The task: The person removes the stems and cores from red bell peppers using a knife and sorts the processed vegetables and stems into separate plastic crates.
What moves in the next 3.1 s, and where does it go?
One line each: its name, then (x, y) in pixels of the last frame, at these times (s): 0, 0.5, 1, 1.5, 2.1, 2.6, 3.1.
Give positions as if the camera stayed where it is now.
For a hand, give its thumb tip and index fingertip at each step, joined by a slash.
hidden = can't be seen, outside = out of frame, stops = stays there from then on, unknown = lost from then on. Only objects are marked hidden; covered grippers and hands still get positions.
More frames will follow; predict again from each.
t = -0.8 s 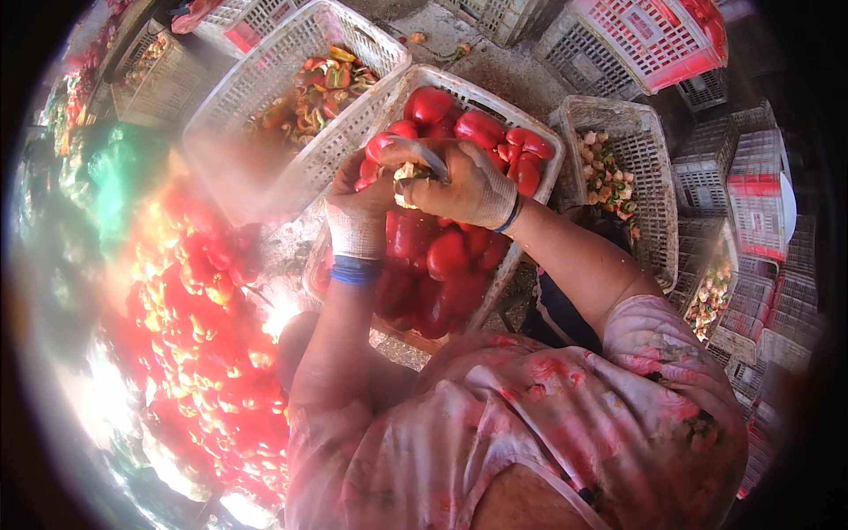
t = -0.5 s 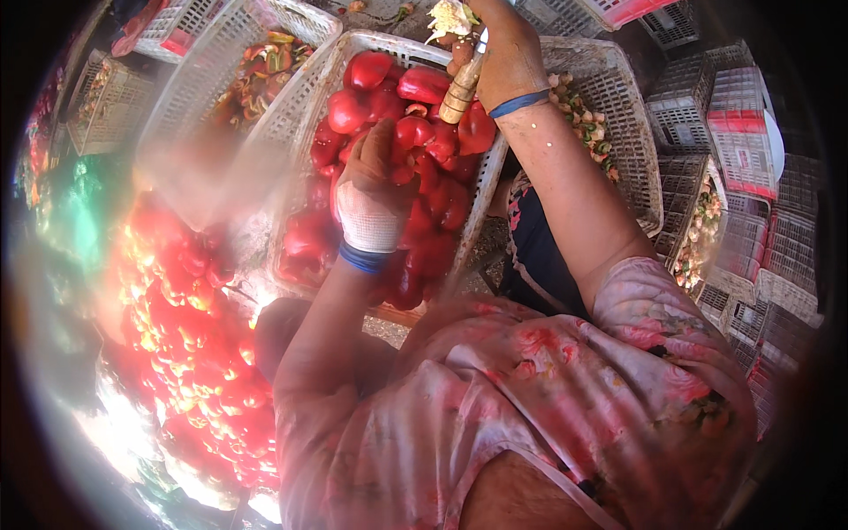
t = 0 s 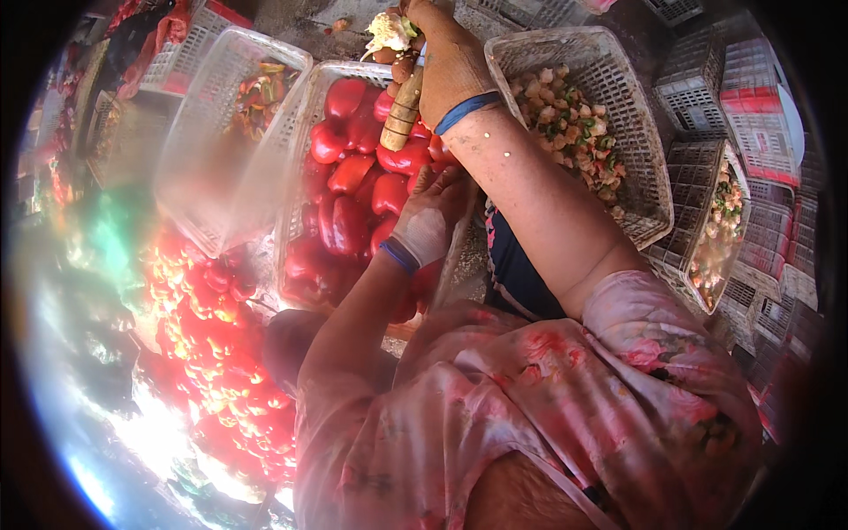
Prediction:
wooden-handled knife: (409, 90) (410, 76) (602, 78) (621, 154) (520, 148) hidden hidden
pale pepper core with stem: (390, 32) (403, 23) (565, 80) hidden hidden hidden hidden
red bell pepper: (444, 175) (445, 161) (446, 146) hidden hidden hidden hidden
left hand: (456, 211)/(462, 186) (441, 195)/(443, 169) (444, 178)/(435, 163) (606, 210)/(540, 118) (592, 288)/(553, 188) (421, 276)/(419, 236) (249, 347)/(240, 350)
right hand: (421, 4)/(399, 29) (436, 7)/(408, 16) (576, 79)/(578, 58) (595, 145)/(596, 63) (474, 170)/(467, 123) (376, 202)/(390, 175) (386, 127)/(367, 154)

